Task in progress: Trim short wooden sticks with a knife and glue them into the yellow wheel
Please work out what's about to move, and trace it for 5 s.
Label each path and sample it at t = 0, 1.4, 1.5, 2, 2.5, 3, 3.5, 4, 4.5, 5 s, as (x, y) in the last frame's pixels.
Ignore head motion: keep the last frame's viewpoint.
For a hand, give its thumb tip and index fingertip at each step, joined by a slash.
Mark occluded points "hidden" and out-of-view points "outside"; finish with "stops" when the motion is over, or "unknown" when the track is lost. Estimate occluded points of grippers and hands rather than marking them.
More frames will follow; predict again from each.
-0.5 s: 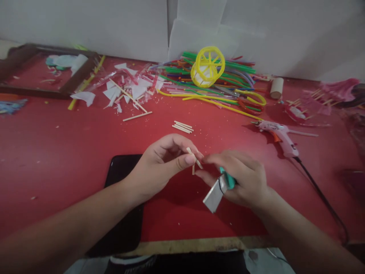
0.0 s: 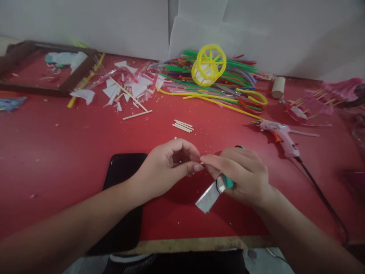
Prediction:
utility knife with teal and black handle: (226, 180) (217, 171) (218, 170) (218, 169) (219, 174) (217, 162) (216, 168) (217, 166) (221, 167) (217, 167)
left hand: (204, 166)/(199, 160) (196, 167)/(200, 165) (196, 166)/(199, 164) (194, 165)/(197, 164) (195, 166)/(200, 175) (191, 158)/(196, 157) (186, 162)/(199, 164) (190, 164)/(197, 173) (192, 160)/(199, 161) (187, 164)/(201, 163)
right hand: (211, 166)/(203, 163) (202, 177)/(205, 169) (202, 176)/(206, 168) (201, 176)/(206, 170) (204, 184)/(211, 177) (206, 165)/(208, 164) (200, 174)/(208, 171) (209, 158)/(218, 163) (205, 174)/(209, 171) (203, 172)/(208, 171)

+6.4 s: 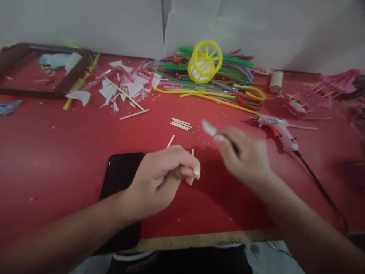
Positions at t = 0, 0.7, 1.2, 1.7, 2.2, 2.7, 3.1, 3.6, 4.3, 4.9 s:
utility knife with teal and black handle: (229, 142) (213, 166) (212, 169) (247, 137) (227, 136) (231, 139) stops
short wooden stick: (194, 173) (194, 157) (194, 160) (197, 185) (187, 152) (180, 145) (184, 148) (194, 161) (194, 164) (192, 156)
short wooden stick: (193, 156) (193, 156) (193, 156) (193, 156) (193, 156) (193, 156) (192, 160) (194, 165) (194, 166) (206, 158)
left hand: (185, 162)/(193, 176) (177, 164)/(195, 164) (179, 165)/(193, 170) (192, 169)/(195, 189) (191, 144)/(189, 143) (182, 136)/(178, 132) (187, 140)/(182, 138) (198, 154)/(193, 145) (198, 160)/(188, 144) (199, 155)/(190, 156)
right hand: (216, 144)/(223, 154) (197, 171)/(206, 171) (196, 173)/(205, 172) (223, 135)/(230, 150) (220, 136)/(219, 126) (194, 164)/(199, 140) (192, 172)/(194, 149) (190, 182)/(198, 148) (188, 185)/(196, 149) (196, 173)/(204, 144)

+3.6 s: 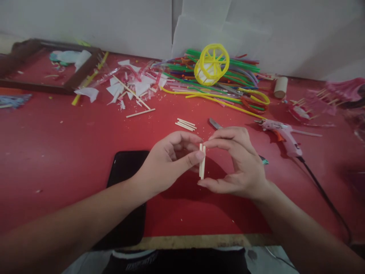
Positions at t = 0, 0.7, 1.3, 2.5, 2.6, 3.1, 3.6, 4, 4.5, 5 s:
short wooden stick: (201, 160) (201, 163) (199, 155) (169, 126) (176, 130) (198, 154) stops
short wooden stick: (204, 163) (203, 164) (214, 157) (204, 172) stops
short wooden stick: (184, 127) (184, 127) (184, 127) (187, 127) (197, 126) (201, 154) stops
left hand: (206, 153)/(201, 144) (205, 159)/(196, 143) (206, 154)/(197, 155) (175, 123)/(168, 124) (179, 127)/(172, 128) (207, 156)/(198, 149) (204, 154)/(195, 145) (204, 157)/(195, 144) (205, 158)/(195, 145) (204, 162)/(195, 147)
right hand: (196, 181)/(205, 148) (194, 184)/(204, 148) (202, 172)/(212, 143) (195, 126)/(191, 129) (202, 127)/(198, 129) (200, 150)/(203, 140) (195, 174)/(198, 140) (197, 173)/(198, 141) (198, 174)/(197, 141) (199, 174)/(197, 144)

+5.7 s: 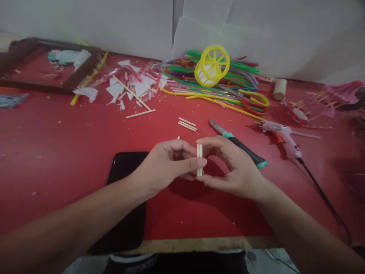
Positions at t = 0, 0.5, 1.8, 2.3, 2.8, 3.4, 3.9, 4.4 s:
utility knife with teal and black handle: (238, 144) (238, 144) (238, 144) (229, 141) (219, 159) (220, 160) (221, 163) (222, 158)
short wooden stick: (198, 161) (199, 161) (192, 150) (194, 151) (197, 151) (198, 151) (198, 155) (198, 150)
left hand: (210, 168)/(199, 159) (210, 171)/(197, 162) (199, 149)/(193, 147) (200, 150)/(196, 153) (196, 162)/(199, 155) (196, 162)/(199, 155) (197, 163)/(199, 160) (198, 158)/(197, 162)
right hand: (198, 177)/(197, 147) (198, 177)/(197, 148) (211, 155)/(220, 129) (220, 147)/(218, 131) (208, 164)/(206, 159) (210, 166)/(207, 159) (211, 170)/(207, 163) (216, 156)/(213, 151)

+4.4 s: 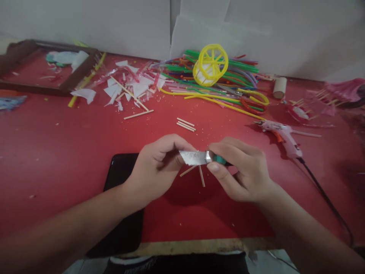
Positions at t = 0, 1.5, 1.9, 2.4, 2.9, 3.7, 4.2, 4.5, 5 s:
utility knife with teal and black handle: (220, 159) (217, 162) (230, 153) (217, 163) (219, 167) (227, 155) (217, 165) stops
short wooden stick: (196, 151) (194, 153) (194, 154) (196, 155) (196, 161) (194, 155) stops
left hand: (195, 159)/(194, 163) (190, 159)/(195, 159) (195, 156)/(198, 157) (194, 163)/(200, 158) (191, 166)/(203, 167) (188, 157)/(197, 159) (191, 163)/(200, 160) stops
right hand: (214, 157)/(211, 152) (200, 166)/(203, 157) (215, 152)/(214, 151) (203, 168)/(203, 161) (203, 176)/(204, 165) (212, 154)/(211, 153) (201, 172)/(201, 162) (201, 172)/(202, 164) (202, 172)/(201, 166)

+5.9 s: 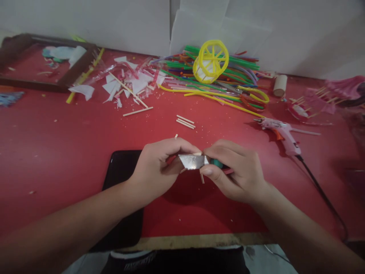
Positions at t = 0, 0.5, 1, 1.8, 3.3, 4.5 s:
utility knife with teal and black handle: (217, 163) (217, 163) (219, 164) (249, 136) (237, 160) (238, 137)
short wooden stick: (195, 154) (195, 154) (195, 158) (194, 159) (197, 158) (174, 143)
left hand: (193, 159)/(200, 159) (192, 160)/(201, 159) (183, 162)/(198, 164) (193, 156)/(196, 163) (198, 158)/(202, 169) (173, 124)/(172, 131)
right hand: (200, 170)/(201, 162) (200, 169)/(202, 165) (201, 172)/(202, 165) (225, 137)/(223, 139) (208, 162)/(210, 151) (224, 134)/(227, 127)

